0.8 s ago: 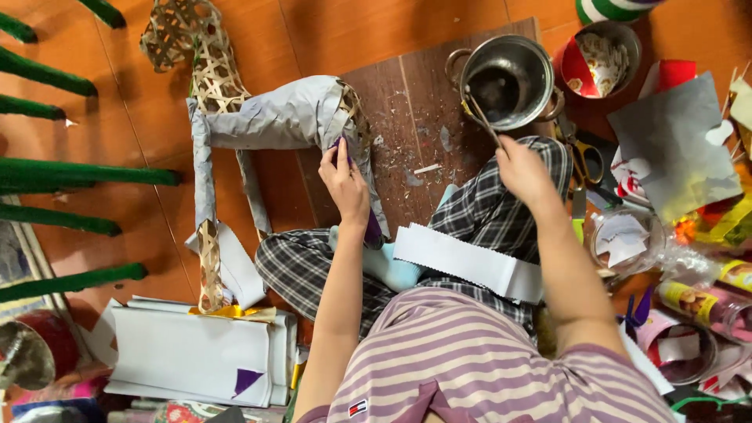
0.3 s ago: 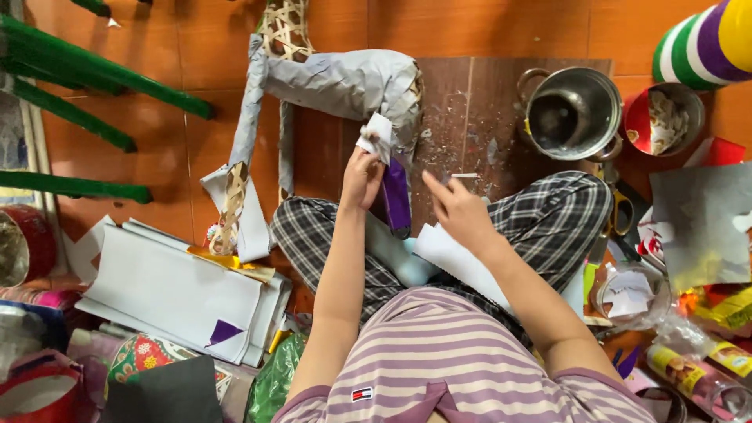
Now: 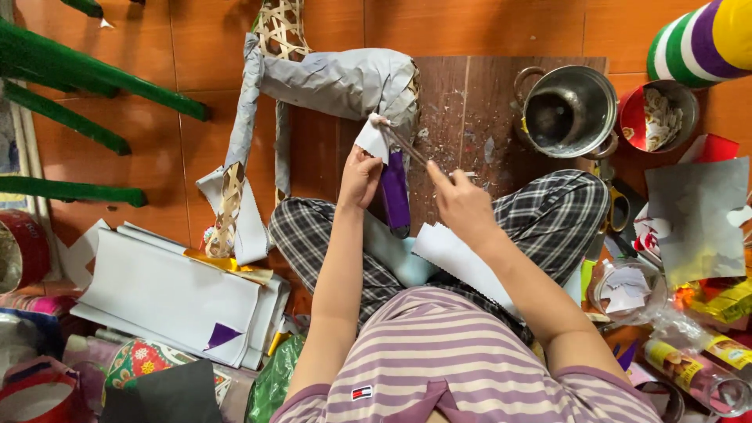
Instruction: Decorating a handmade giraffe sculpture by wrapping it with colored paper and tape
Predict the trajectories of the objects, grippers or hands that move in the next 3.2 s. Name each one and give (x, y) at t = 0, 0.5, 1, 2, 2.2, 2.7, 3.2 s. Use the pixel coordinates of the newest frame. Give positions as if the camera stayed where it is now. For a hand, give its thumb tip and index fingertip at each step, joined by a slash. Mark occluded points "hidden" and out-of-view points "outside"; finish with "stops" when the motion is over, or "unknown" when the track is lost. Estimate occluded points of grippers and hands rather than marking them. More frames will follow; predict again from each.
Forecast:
wooden glue stick: (405, 145) (406, 139) (576, 127) (572, 138) stops
purple paper piece with white back: (372, 139) (374, 143) (396, 142) (389, 145) (388, 142) stops
left hand: (383, 160)/(373, 133) (385, 159)/(371, 124) (399, 165)/(383, 119) (396, 157)/(370, 138) (396, 154)/(366, 135) (401, 163)/(370, 137) (285, 219)/(257, 215)
right hand: (440, 194)/(425, 172) (450, 184)/(436, 156) (573, 150)/(577, 138) (410, 129)/(412, 124) (419, 125)/(422, 117) (405, 90)/(422, 89) (414, 160)/(404, 172)

